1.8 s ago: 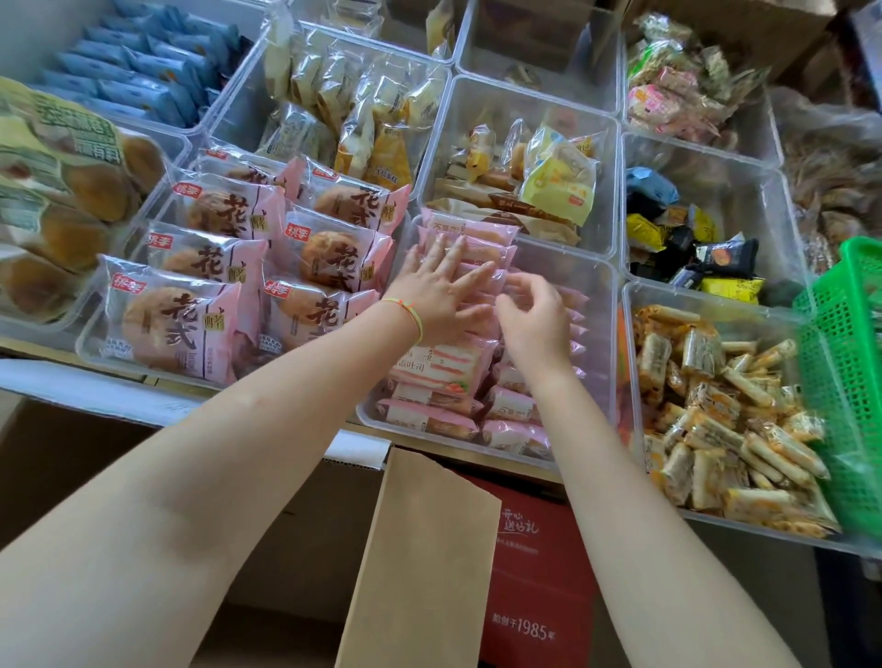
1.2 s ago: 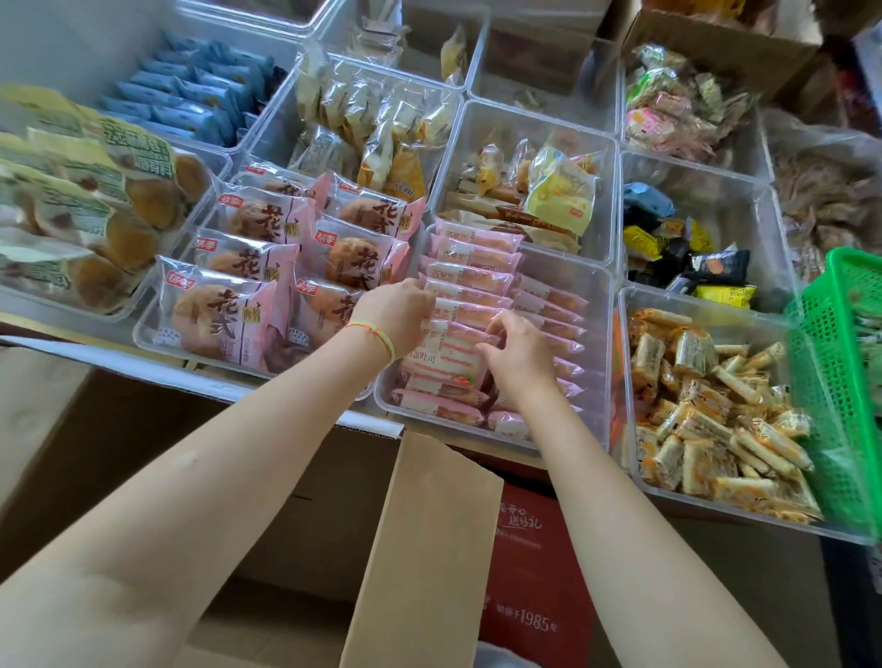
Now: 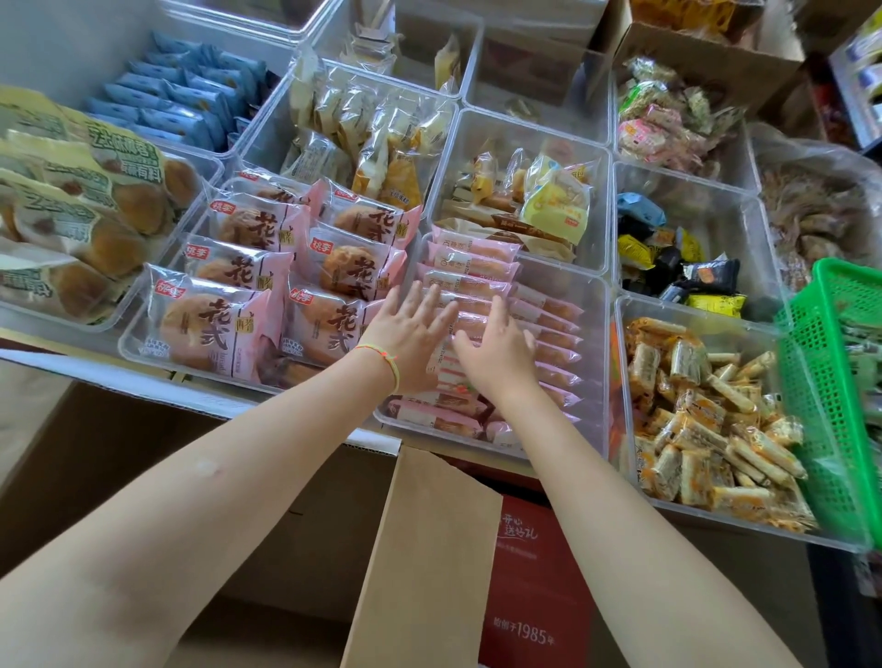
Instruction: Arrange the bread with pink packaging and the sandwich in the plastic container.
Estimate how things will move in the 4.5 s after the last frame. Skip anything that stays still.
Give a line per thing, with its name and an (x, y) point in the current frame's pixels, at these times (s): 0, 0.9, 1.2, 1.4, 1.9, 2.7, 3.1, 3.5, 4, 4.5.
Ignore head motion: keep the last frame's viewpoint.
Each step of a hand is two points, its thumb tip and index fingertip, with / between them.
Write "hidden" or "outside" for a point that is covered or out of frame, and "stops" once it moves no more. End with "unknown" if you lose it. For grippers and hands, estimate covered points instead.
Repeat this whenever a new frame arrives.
left hand: (443, 362)/(458, 293) (463, 370)/(476, 277) (453, 383)/(474, 276) (456, 382)/(476, 280) (492, 360)/(493, 273) (490, 365)/(496, 279) (430, 332)/(440, 314) (409, 414)/(400, 408) (443, 418)/(435, 414) (495, 423)/(495, 408)
right hand: (462, 328)/(500, 293) (502, 282)/(512, 286) (504, 282)/(502, 292) (502, 285)/(505, 293) (498, 265)/(486, 276) (507, 241)/(492, 264) (494, 370)/(493, 393) (479, 425)/(475, 447) (482, 425)/(473, 402) (550, 405)/(518, 383)

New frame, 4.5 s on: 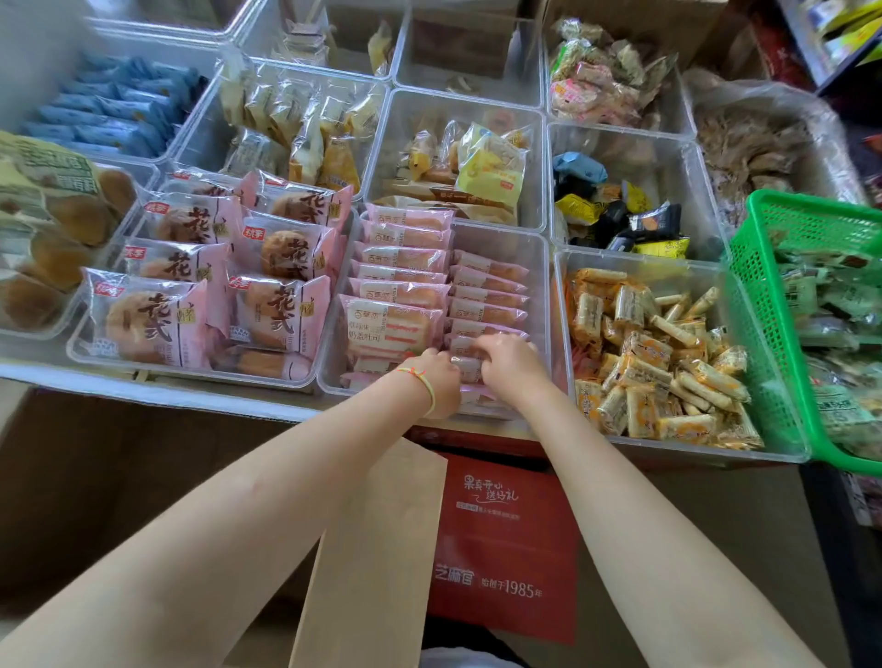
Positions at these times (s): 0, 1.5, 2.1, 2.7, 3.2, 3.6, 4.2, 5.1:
left hand: (444, 384)/(447, 372) (451, 318)/(449, 298) (458, 303)/(458, 300) (456, 298)/(458, 293) (468, 303)/(462, 303) (465, 299)/(458, 305) (471, 298)/(467, 279) (470, 295)/(462, 274)
right hand: (495, 361)/(466, 345) (524, 326)/(515, 315) (535, 305)/(523, 298) (526, 312)/(516, 303) (524, 302)/(514, 292) (521, 288)/(515, 279) (527, 274)/(521, 262) (534, 264)/(523, 260)

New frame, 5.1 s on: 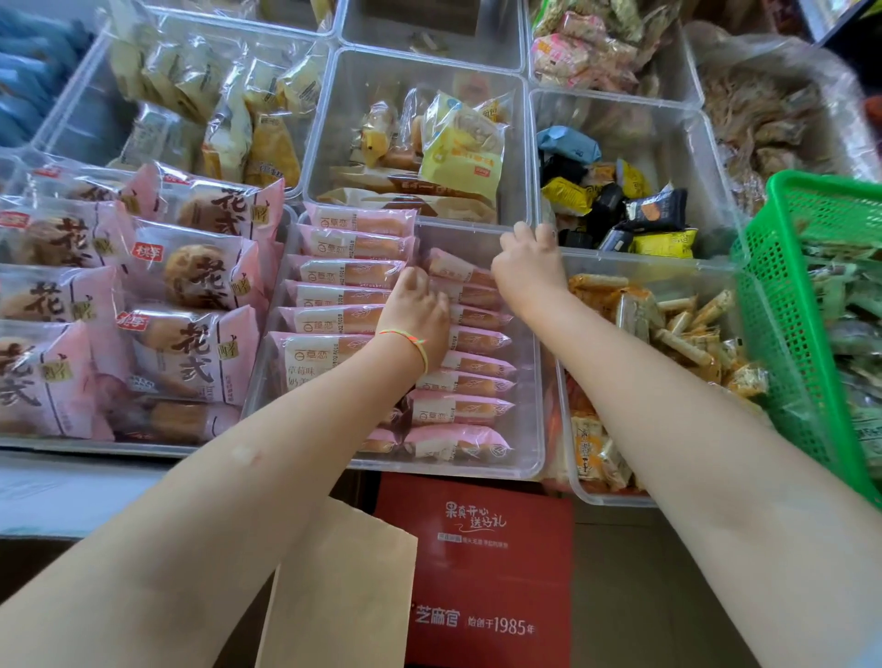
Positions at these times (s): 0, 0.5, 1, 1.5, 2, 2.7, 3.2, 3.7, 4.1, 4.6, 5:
pink sandwich packet: (317, 355) (317, 355) (317, 355) (317, 355) (317, 355) (317, 355) (317, 355) (317, 355) (317, 355) (313, 382) (318, 380)
left hand: (441, 314)/(432, 285) (434, 308)/(429, 269) (420, 398)/(413, 397) (385, 410)/(391, 408) (386, 410)/(391, 408) (432, 388)/(434, 324) (335, 394)/(345, 270) (347, 386)/(339, 270) (354, 385)/(345, 275) (268, 348)/(293, 315) (265, 332)/(290, 319)
right hand: (518, 270)/(506, 263) (485, 315)/(471, 272) (482, 420)/(505, 410) (516, 417)/(505, 414) (511, 433)/(499, 418) (458, 382)/(465, 325) (417, 290)/(409, 291) (407, 283)/(399, 285) (390, 317)/(396, 311) (390, 354)/(397, 347) (403, 349)/(400, 352)

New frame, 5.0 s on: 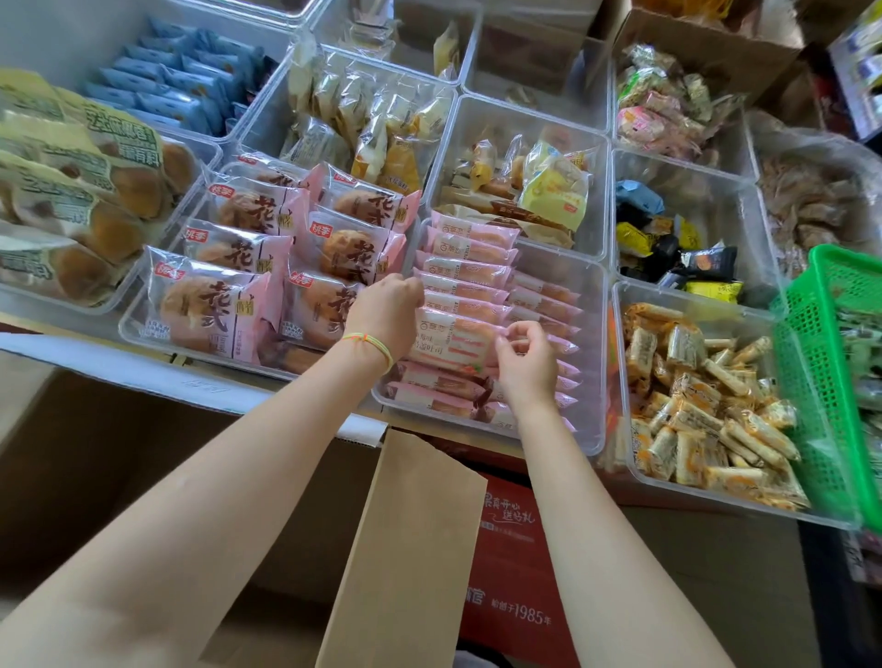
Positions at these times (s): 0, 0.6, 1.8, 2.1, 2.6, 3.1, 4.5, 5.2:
left hand: (400, 304)/(416, 298) (431, 340)/(421, 351) (465, 356)/(477, 267) (470, 350)/(479, 265) (483, 343)/(477, 249) (482, 344)/(480, 250) (461, 349)/(468, 286) (468, 351)/(459, 272)
right hand: (503, 336)/(502, 337) (471, 350)/(489, 320) (500, 279)/(498, 277) (525, 267)/(544, 256) (492, 260)/(498, 238) (505, 258)/(508, 225) (479, 345)/(490, 323) (477, 309)/(496, 280)

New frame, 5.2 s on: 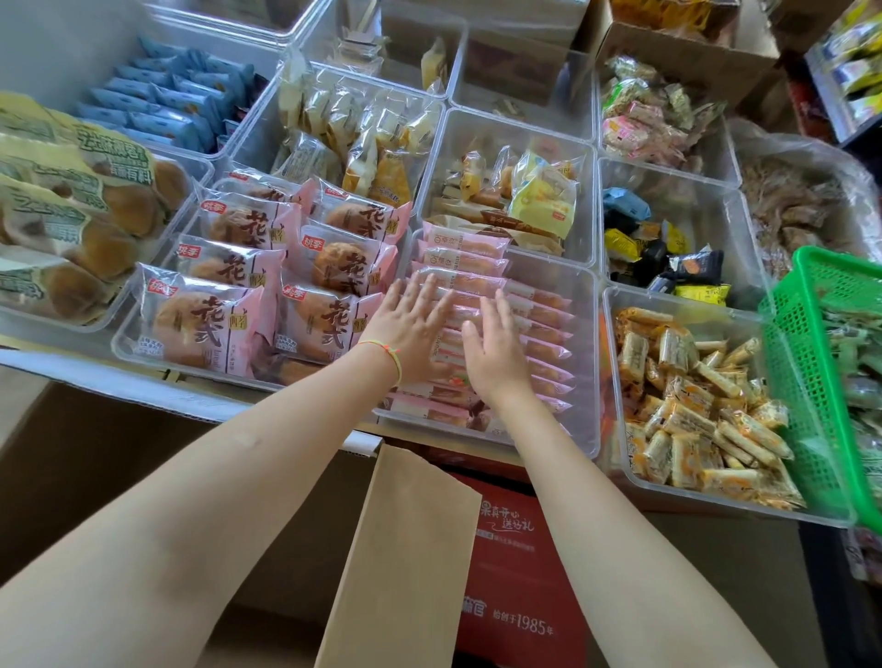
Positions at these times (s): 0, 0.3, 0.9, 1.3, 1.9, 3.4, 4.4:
left hand: (462, 359)/(451, 281) (475, 359)/(461, 274) (478, 358)/(471, 274) (476, 357)/(471, 277) (492, 425)/(465, 419) (506, 389)/(504, 370) (527, 377)/(522, 328)
right hand: (469, 317)/(487, 288) (506, 269)/(490, 279) (505, 239)/(476, 261) (539, 237)/(522, 270) (537, 423)/(536, 429) (565, 393)/(553, 383) (566, 357)/(556, 343)

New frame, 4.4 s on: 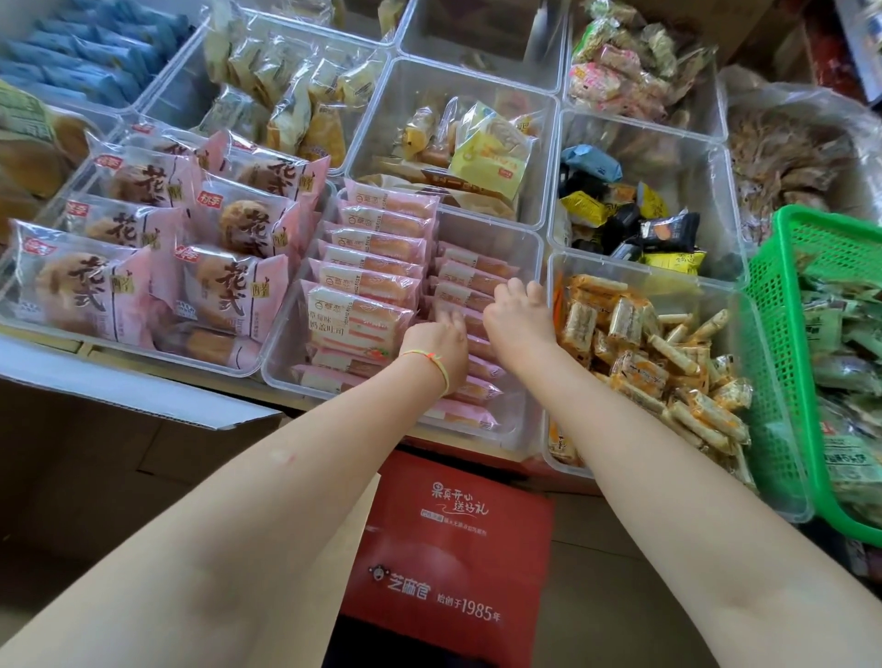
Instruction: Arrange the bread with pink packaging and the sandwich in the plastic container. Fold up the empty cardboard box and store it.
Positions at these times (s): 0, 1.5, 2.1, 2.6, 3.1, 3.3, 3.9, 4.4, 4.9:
Cestbon cardboard box: (165, 537) (165, 537) (165, 537) (165, 537) (97, 514) (118, 493) outside outside outside
left hand: (458, 350)/(455, 297) (448, 373)/(444, 369) (376, 341)/(377, 354) (27, 469)/(60, 471) outside outside outside outside outside
right hand: (502, 328)/(496, 314) (484, 324)/(474, 315) (420, 385)/(401, 382) (170, 492)/(153, 519) outside/(3, 628) outside/(30, 663) outside outside outside

